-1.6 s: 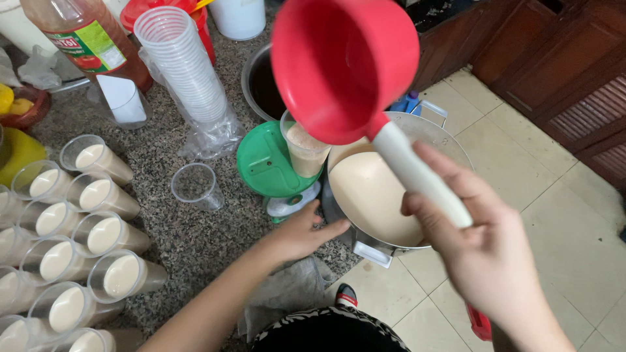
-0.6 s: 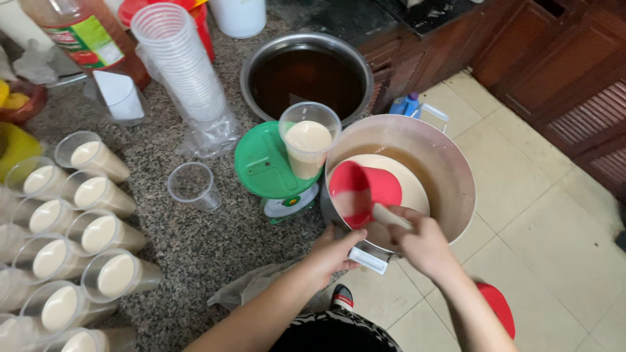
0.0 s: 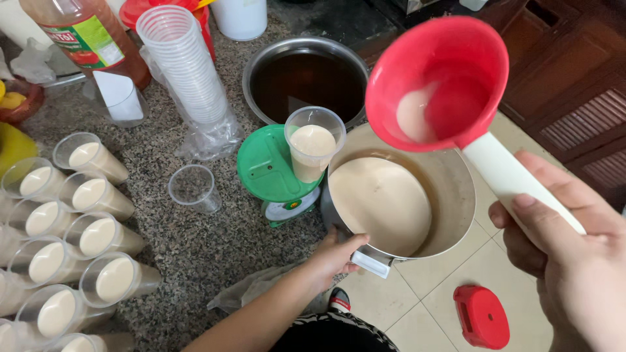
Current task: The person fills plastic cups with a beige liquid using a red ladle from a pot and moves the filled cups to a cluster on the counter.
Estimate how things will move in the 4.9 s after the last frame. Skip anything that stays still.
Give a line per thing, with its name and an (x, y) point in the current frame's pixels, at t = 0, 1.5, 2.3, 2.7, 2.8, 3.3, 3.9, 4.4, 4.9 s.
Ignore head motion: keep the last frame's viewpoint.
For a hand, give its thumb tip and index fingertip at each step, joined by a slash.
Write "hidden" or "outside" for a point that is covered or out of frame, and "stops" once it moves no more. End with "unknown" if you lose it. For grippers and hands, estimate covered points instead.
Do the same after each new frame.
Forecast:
red ladle with white handle: (442, 93) (379, 87) (372, 82) (396, 81) (423, 96) (424, 180) (414, 183) (404, 176) (398, 184)
clear plastic cup: (314, 144) (314, 144) (314, 144) (314, 144) (314, 144) (323, 142) (179, 276) (140, 328) (160, 317)
left hand: (369, 238)/(356, 230) (369, 237)/(357, 230) (369, 237)/(352, 227) (364, 239)/(339, 232) (358, 249)/(341, 233) (343, 165)/(310, 86) (197, 324)/(162, 223) outside/(87, 297) (190, 334)/(105, 281)
right hand: (526, 197)/(520, 157) (425, 205)/(425, 156) (423, 207)/(419, 161) (478, 187)/(472, 151) (509, 194)/(494, 164) (443, 262)/(439, 226) (443, 238)/(438, 209) (430, 221)/(430, 198) (427, 228)/(426, 207)

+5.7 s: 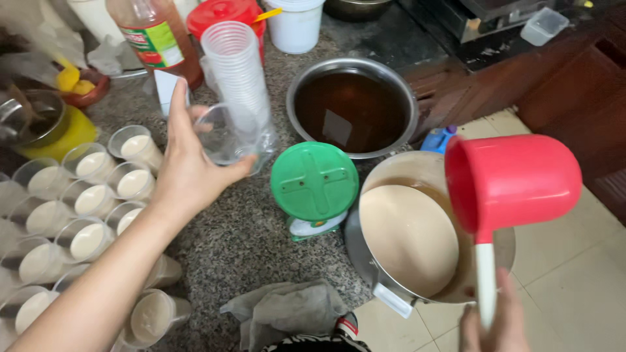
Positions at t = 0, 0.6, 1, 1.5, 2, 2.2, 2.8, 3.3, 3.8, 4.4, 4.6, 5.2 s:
red ladle with white handle: (509, 186) (448, 228) (462, 225) (461, 217) (477, 225) (536, 234) (519, 278) (507, 311) (524, 308) (528, 300) (531, 298) (521, 289)
large aluminium pot: (426, 229) (426, 229) (426, 229) (433, 226) (436, 228) (448, 240) (548, 228) (593, 179) (593, 171) (605, 167) (608, 163) (610, 152)
clear plastic cup: (231, 136) (340, 162) (350, 163) stops
left hand: (253, 163)/(180, 84) (358, 186)/(320, 99) (366, 189)/(316, 107) (391, 256)/(391, 269) (392, 288)/(398, 282) (400, 295)/(393, 278) (457, 282)/(419, 208) (473, 238)/(446, 155) (468, 238)/(444, 151) (474, 236)/(455, 144) (479, 233)/(459, 139) (479, 228)/(463, 129)
right hand: (476, 315)/(503, 274) (455, 334)/(457, 294) (459, 340)/(467, 296) outside/(471, 298) outside/(479, 311) outside unknown

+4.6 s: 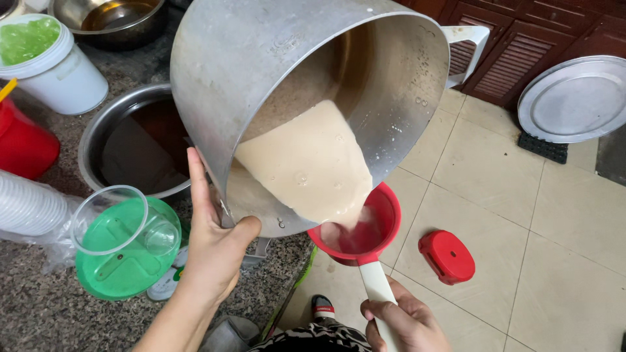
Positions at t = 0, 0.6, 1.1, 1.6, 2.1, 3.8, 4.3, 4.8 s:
red ladle with white handle: (357, 231) (349, 227) (342, 225) (342, 219) (340, 216) hidden hidden (340, 144)
large aluminium pot: (311, 103) (304, 94) (298, 82) (300, 69) (326, 71) (296, 126) (285, 224) (246, 237)
left hand: (254, 223)/(185, 150) (250, 219)/(174, 142) (244, 217)/(159, 131) (239, 212)/(141, 120) (259, 208)/(141, 124) (257, 209)/(250, 172) (262, 282)/(272, 267) (252, 286)/(267, 276)
right hand: (372, 310)/(360, 283) (367, 307)/(354, 281) (366, 307)/(352, 279) (365, 303)/(353, 266) (366, 308)/(349, 273) unknown

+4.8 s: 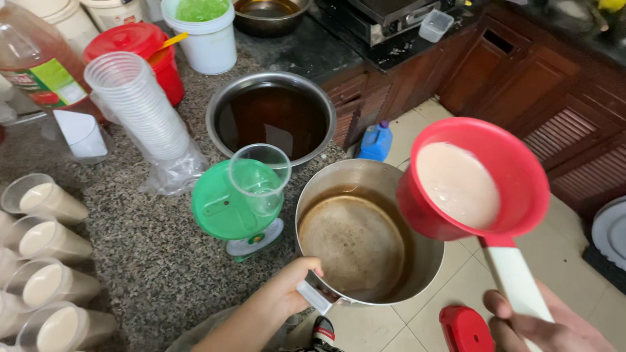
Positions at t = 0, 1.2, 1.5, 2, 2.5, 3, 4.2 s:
red ladle with white handle: (473, 186) (331, 141) (319, 142) (326, 140) (324, 134) (325, 124) (316, 124)
large aluminium pot: (368, 233) (332, 236) stops
left hand: (321, 279)/(333, 276) (325, 286)/(326, 286) stops
right hand: (498, 320)/(500, 308) (353, 268)/(349, 209) (339, 268)/(338, 207) (342, 264)/(343, 203) (339, 261)/(341, 196) (341, 253)/(344, 188) (337, 258)/(342, 184)

